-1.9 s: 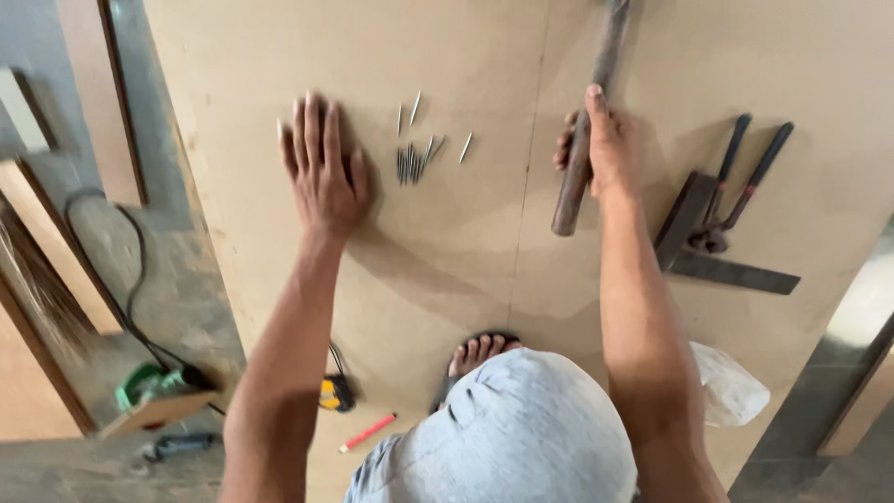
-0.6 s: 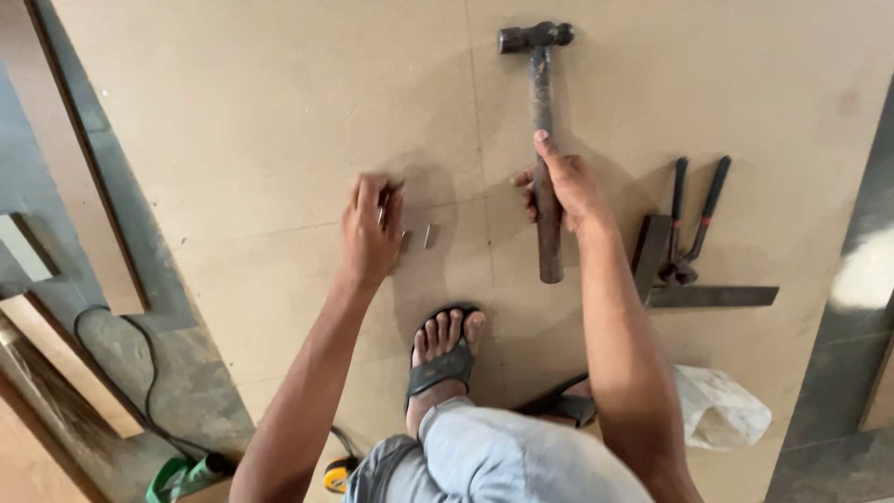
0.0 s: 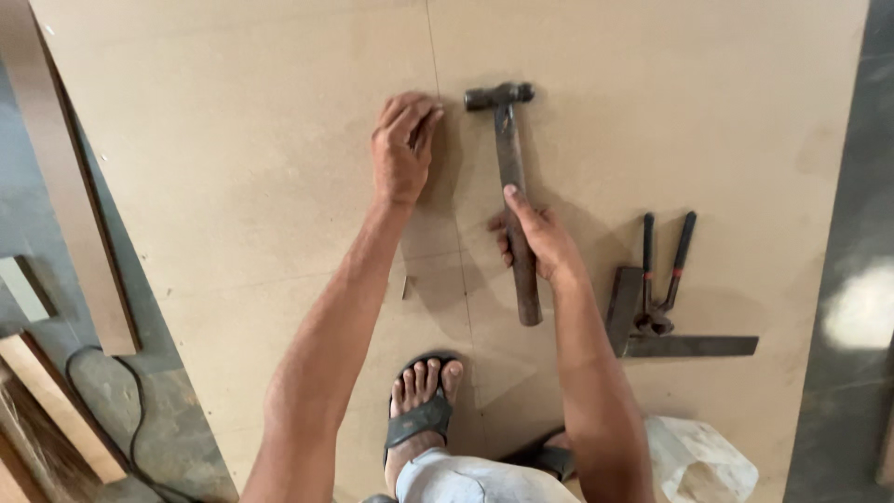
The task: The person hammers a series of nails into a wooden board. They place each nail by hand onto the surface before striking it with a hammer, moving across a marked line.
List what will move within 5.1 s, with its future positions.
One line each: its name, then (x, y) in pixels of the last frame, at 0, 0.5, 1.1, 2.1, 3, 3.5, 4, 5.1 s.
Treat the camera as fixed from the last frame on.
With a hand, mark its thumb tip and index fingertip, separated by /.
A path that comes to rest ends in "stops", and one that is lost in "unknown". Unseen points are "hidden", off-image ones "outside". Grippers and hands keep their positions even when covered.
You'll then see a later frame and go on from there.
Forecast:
ball-peen hammer: (513, 186) (512, 184) (511, 174) (494, 163) (506, 151) (505, 153) (490, 178) (485, 186)
steel nail: (437, 108) (439, 103) (437, 107) (438, 108) (436, 103) (452, 123) stops
steel nail: (393, 294) (393, 294) (393, 294) (393, 294) (393, 294) (393, 294) hidden (416, 260)
left hand: (433, 111)/(433, 104) (437, 110)/(435, 101) (434, 111)/(436, 102) (436, 113)/(434, 105) (432, 105)/(430, 98) (416, 162)/(417, 157) (419, 299)/(404, 290) (415, 232)/(416, 225)
right hand: (509, 189)/(496, 227) (508, 184)/(494, 223) (505, 207)/(514, 202) (504, 226)/(521, 212) (504, 221)/(523, 208) (505, 220)/(518, 214) (500, 220)/(519, 214) (497, 228)/(512, 217)

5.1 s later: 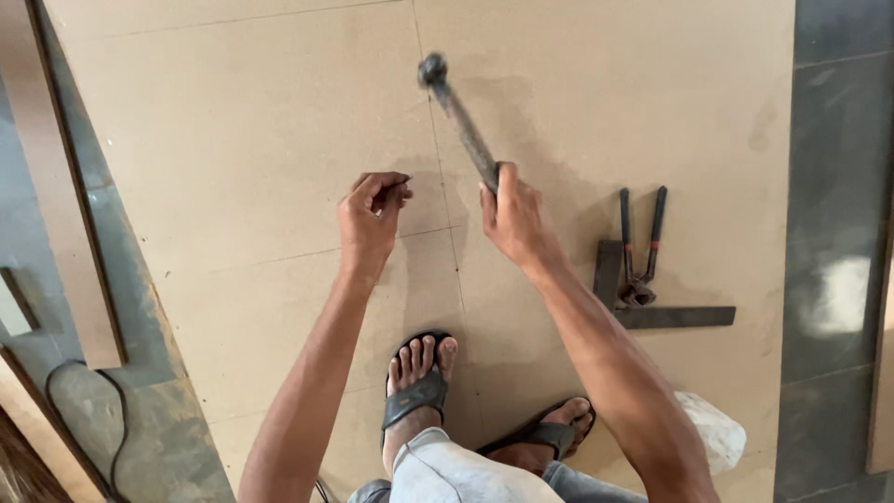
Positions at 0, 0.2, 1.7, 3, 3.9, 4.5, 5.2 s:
ball-peen hammer: (471, 140) (517, 144) (490, 120) (508, 124) (508, 31) (504, 20) outside
steel nail: (404, 183) (408, 176) (381, 133) (330, 152) outside outside outside
left hand: (403, 183)/(404, 175) (404, 179)/(405, 169) (384, 146)/(381, 134) (336, 152)/(331, 149) outside outside outside
right hand: (483, 182)/(498, 170) (502, 190)/(521, 177) (492, 175)/(504, 160) (498, 146)/(509, 145) (491, 54)/(490, 67) (484, 43)/(488, 57) (493, 24)/(508, 8)

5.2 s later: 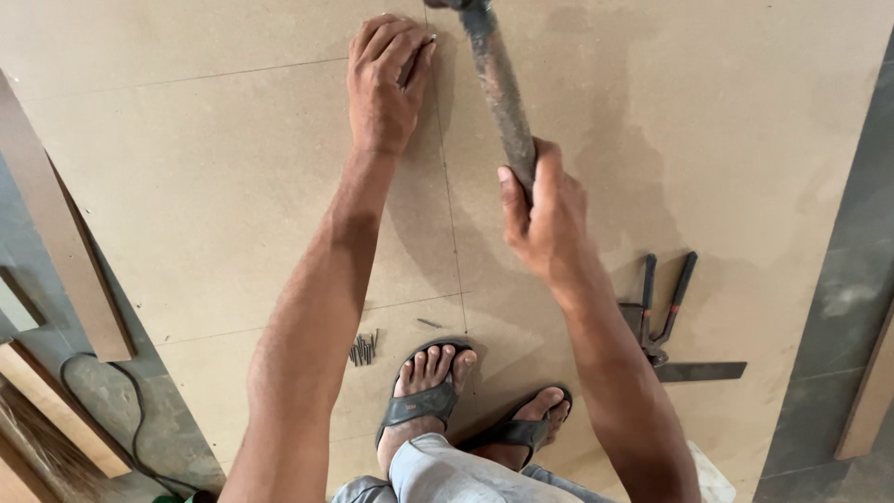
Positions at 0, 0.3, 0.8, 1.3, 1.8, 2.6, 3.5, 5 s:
ball-peen hammer: (506, 109) (504, 109) (496, 111) (494, 122) (507, 171) (512, 214) (481, 196) (474, 201)
steel nail: (432, 39) (432, 44) (433, 44) (431, 61) (432, 110) hidden hidden hidden
steel nail: (429, 323) (429, 323) (429, 323) (429, 323) (429, 323) (429, 323) (405, 221) (392, 211)
left hand: (431, 45)/(425, 34) (430, 49)/(426, 38) (430, 48)/(424, 42) (427, 63)/(423, 55) (413, 135)/(414, 126) (429, 357)/(434, 346) (402, 251)/(404, 243) (396, 236)/(388, 229)
right hand: (505, 172)/(523, 153) (506, 172)/(525, 156) (497, 171)/(516, 162) (499, 171)/(520, 163) (501, 220)/(518, 216) (506, 255)/(523, 242) (486, 235)/(509, 212) (484, 249)/(504, 225)

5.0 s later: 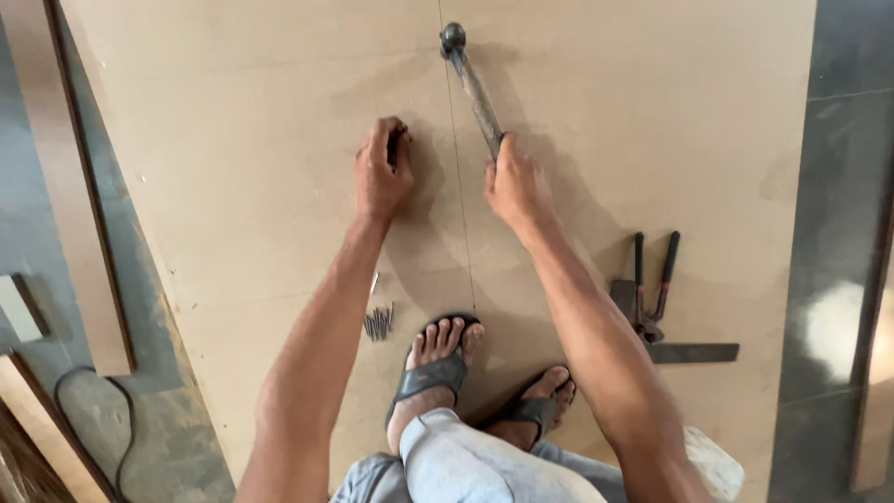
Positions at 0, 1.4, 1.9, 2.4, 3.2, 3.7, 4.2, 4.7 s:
ball-peen hammer: (481, 109) (518, 155) (531, 149) (535, 129) (538, 104) (611, 58) outside outside
steel nail: (401, 129) hidden hidden hidden hidden hidden outside outside
left hand: (407, 135)/(401, 125) (380, 220)/(377, 211) (415, 280)/(376, 245) (289, 38)/outside (282, 112)/(233, 71) (267, 63)/(251, 31) outside outside
right hand: (489, 160)/(508, 133) (503, 154)/(514, 152) (514, 155)/(523, 158) (515, 151)/(523, 163) (526, 101)/(521, 145) (594, 75)/(608, 86) outside/(566, 12) outside/(554, 5)

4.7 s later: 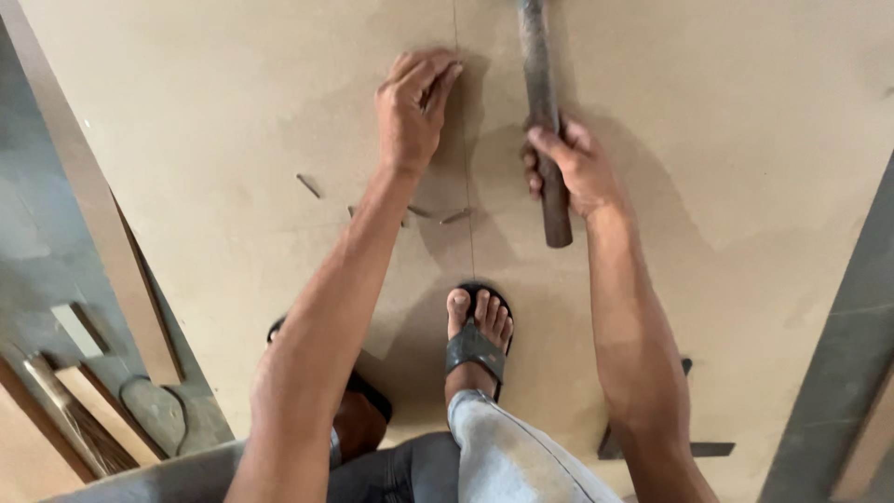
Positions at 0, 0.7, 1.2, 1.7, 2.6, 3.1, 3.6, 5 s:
ball-peen hammer: (543, 101) (541, 102) (550, 103) (534, 156) (512, 158) (548, 180) (521, 200) (526, 178)
steel nail: (458, 66) (462, 85) (462, 85) (465, 87) (460, 99) (473, 131) stops
steel nail: (454, 217) (454, 217) (454, 217) (454, 217) (454, 217) hidden hidden (406, 124)
left hand: (449, 70)/(451, 57) (461, 84)/(459, 73) (458, 84)/(460, 75) (463, 92)/(460, 79) (454, 105)/(454, 92) (467, 210)/(458, 197) (442, 213)/(440, 202) (410, 157)/(406, 154)
right hand: (534, 135)/(532, 134) (533, 132)/(522, 124) (535, 137)/(538, 136) (546, 221)/(567, 196) (529, 213)/(548, 197) (539, 240)/(560, 220) (527, 240)/(547, 227) (525, 246)/(545, 227)

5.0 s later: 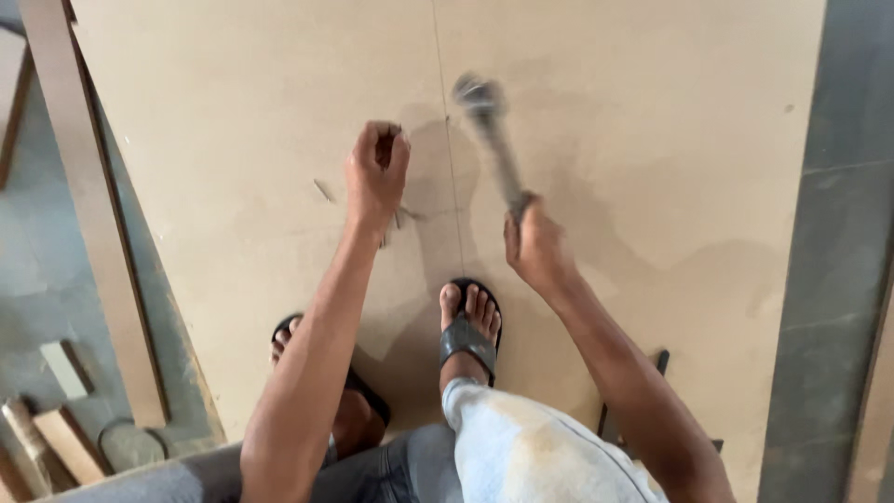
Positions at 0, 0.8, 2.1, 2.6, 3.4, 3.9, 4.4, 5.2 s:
ball-peen hammer: (503, 161) (495, 174) (504, 163) (536, 119) (531, 107) (532, 88) (529, 89) (519, 66)
steel nail: (395, 130) (391, 130) (387, 121) (419, 66) (448, 14) (449, 15) (445, 14) (447, 25)
left hand: (400, 139)/(397, 138) (394, 137)/(394, 138) (389, 127)/(387, 129) (420, 72)/(417, 61) (446, 19)/(445, 9) (446, 20)/(443, 12) (443, 18)/(441, 11) (444, 31)/(441, 21)
right hand: (506, 223)/(522, 205) (514, 221)/(527, 201) (515, 208)/(529, 186) (520, 173)/(532, 165) (515, 148)/(516, 151) (523, 137)/(531, 132) (520, 142)/(530, 135) (525, 133)/(541, 113)

